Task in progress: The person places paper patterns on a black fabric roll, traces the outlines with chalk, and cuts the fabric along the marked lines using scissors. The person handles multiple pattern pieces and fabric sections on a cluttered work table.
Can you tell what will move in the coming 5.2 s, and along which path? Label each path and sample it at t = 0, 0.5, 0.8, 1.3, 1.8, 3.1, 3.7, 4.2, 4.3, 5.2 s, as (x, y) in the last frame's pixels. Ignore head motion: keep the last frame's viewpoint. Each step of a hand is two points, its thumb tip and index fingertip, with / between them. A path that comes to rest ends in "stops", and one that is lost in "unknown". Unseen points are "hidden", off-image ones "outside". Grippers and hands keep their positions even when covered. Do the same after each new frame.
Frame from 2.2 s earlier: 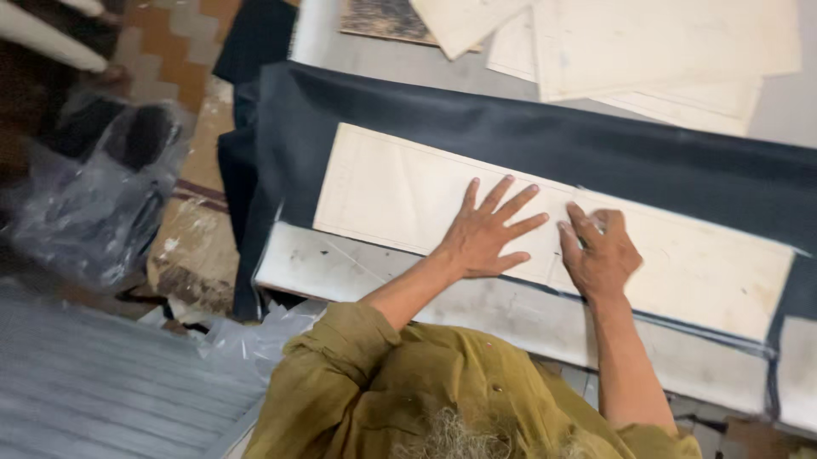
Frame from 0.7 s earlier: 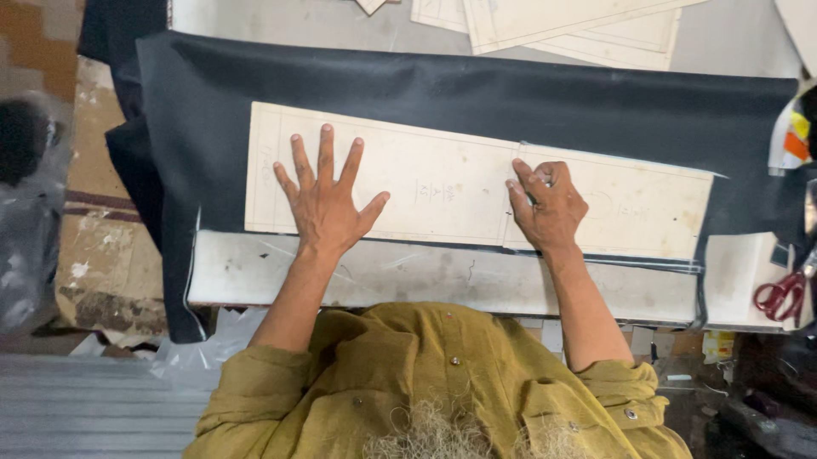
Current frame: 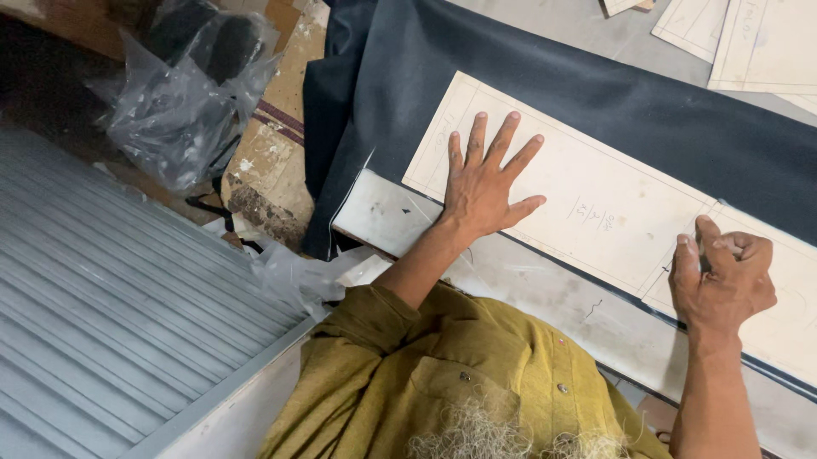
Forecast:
black fabric: (664, 128) (643, 107) (632, 96) (607, 103) (594, 110) (681, 106) (690, 106) (697, 106) (693, 113) (664, 123)
pale blue tailor's chalk: (715, 251) (721, 233) (728, 221) (723, 214) (715, 218) (725, 228) (729, 231) (738, 235) (732, 239) (702, 233)
left hand: (537, 201)/(538, 140) (362, 175)/(373, 158) (377, 147)/(373, 152) (389, 156)/(381, 149) (388, 148)/(390, 154) (486, 25)/(480, 19) unknown
right hand: (686, 253)/(698, 234) (700, 235)/(714, 217) (716, 223)/(728, 203) (706, 215)/(719, 194) (696, 211)/(711, 195) (702, 212)/(717, 201) (707, 215)/(722, 198) (714, 221)/(733, 207) (710, 223)/(728, 208) (670, 223)/(683, 207)

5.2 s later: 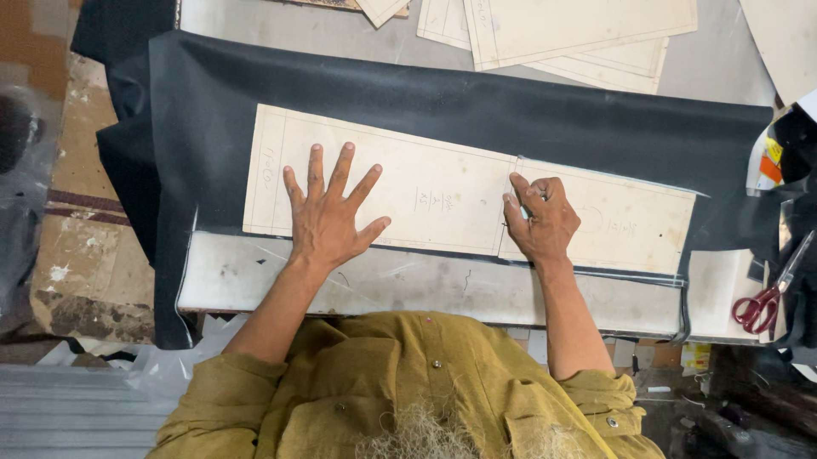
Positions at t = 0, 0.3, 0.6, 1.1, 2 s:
pale blue tailor's chalk: (534, 198) (533, 199) (540, 200) (447, 130) (514, 160)
left hand: (388, 221)/(379, 170) (391, 219)/(382, 168) (395, 221)/(387, 168) (397, 224)/(384, 167) (412, 225)/(409, 172)
right hand: (509, 195)/(514, 178) (511, 194)/(517, 177) (516, 198)/(525, 180) (456, 125)/(441, 114) (525, 165)/(512, 153)

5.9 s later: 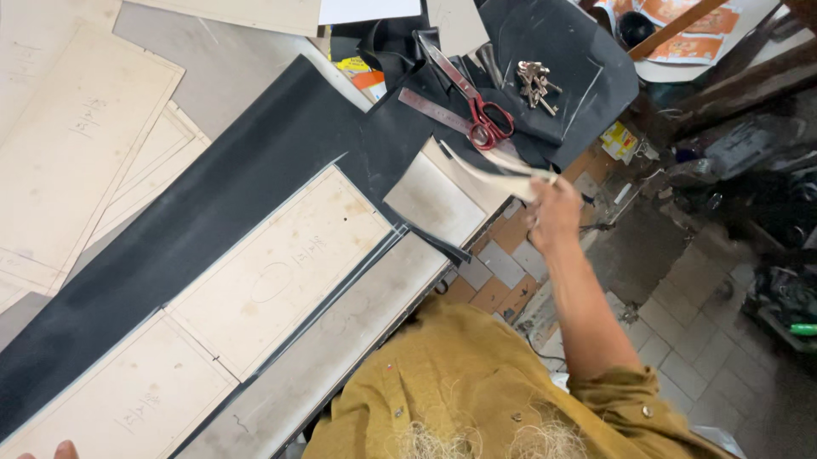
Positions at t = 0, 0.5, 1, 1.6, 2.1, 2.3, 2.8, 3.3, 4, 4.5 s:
narrow paper pattern strip: (492, 176) (273, 340) outside outside outside outside outside outside outside outside

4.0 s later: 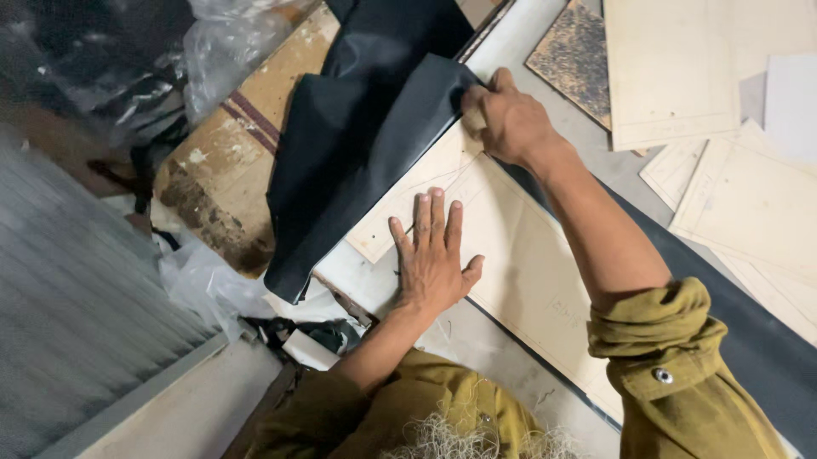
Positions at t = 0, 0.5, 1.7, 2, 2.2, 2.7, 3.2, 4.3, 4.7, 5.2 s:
paper pattern with drawn oval: (630, 393) (630, 393) (630, 393) (630, 393) (630, 393) (605, 428) (599, 425) (606, 433) (614, 443) (621, 452)
pale blue tailor's chalk: hidden (782, 314) hidden hidden hidden outside outside outside outside outside
narrow paper pattern strip: (419, 189) (721, 270) outside stops
left hand: (480, 258)/(453, 201) (463, 270)/(446, 214) (509, 353)/(530, 307) (512, 359)/(536, 318) (543, 383)/(570, 367) (560, 400)/(590, 375) (552, 401)/(579, 374) (552, 404)/(586, 380) stops
right hand: (482, 137)/(469, 105) (744, 292)/(769, 299) (546, 394)/(552, 378) (561, 416)/(574, 399) outside outside outside outside outside outside

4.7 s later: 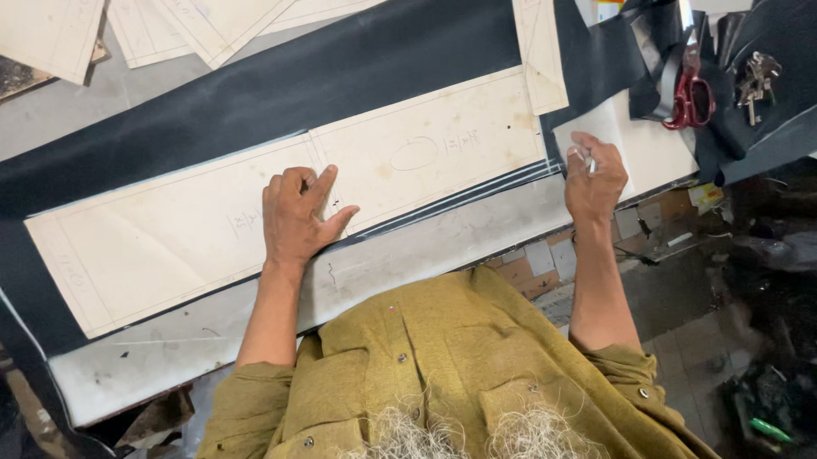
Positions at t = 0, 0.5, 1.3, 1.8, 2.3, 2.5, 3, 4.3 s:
paper pattern with drawn oval: (431, 149) (439, 148) (431, 147) (434, 143) (430, 141) (433, 140) (406, 153) (406, 153)
pale blue tailor's chalk: (588, 162) (611, 164) (565, 165) (568, 160) (565, 156) (567, 156) (412, 213) (366, 219)
left hand: (355, 215)/(333, 174) (360, 213)/(340, 171) (359, 212)/(335, 171) (359, 212)/(333, 170) (359, 210)/(333, 169) (359, 212)/(334, 170) (354, 217)/(328, 173) (346, 211)/(332, 154)
right hand: (569, 152)/(571, 136) (590, 155)/(605, 144) (543, 156)/(549, 153) (546, 154)/(548, 152) (545, 151)/(548, 148) (546, 155)/(553, 148) (410, 220)/(403, 211) (376, 220)/(368, 208)

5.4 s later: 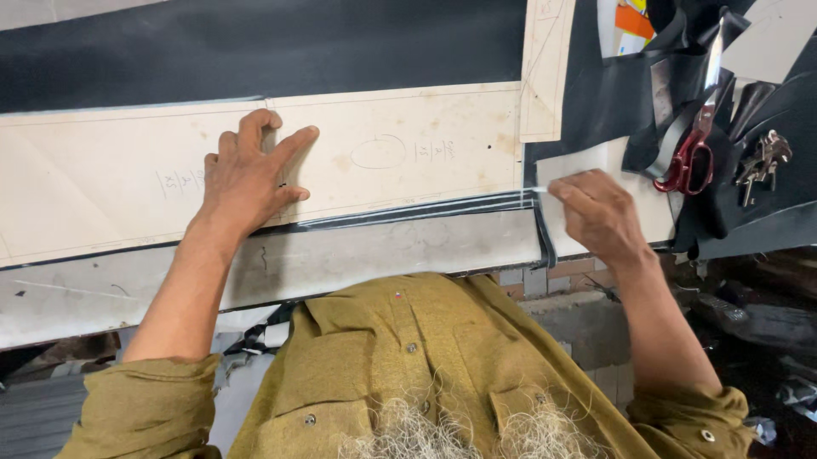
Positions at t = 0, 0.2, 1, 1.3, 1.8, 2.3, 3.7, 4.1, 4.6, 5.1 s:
pale blue tailor's chalk: (541, 190) (585, 175) (318, 214) (293, 219) (266, 228) (314, 202) (170, 229) (25, 264) (104, 283) (380, 215)
left hand: (304, 203)/(312, 140) (293, 203)/(298, 137) (276, 208)/(276, 162) (282, 213)/(282, 157) (275, 208)/(278, 145) (251, 192)/(237, 140) (51, 240)/outside (7, 231)/(5, 181) (43, 249)/(32, 194) (111, 238)/outside
right hand: (568, 192)/(551, 191) (590, 185)/(616, 166) (327, 220)/(316, 201) (305, 223)/(289, 209) (273, 231)/(259, 216) (322, 206)/(319, 189) (180, 234)/(174, 222) (39, 266)/(30, 256) (118, 281)/(111, 270) (383, 225)/(394, 209)

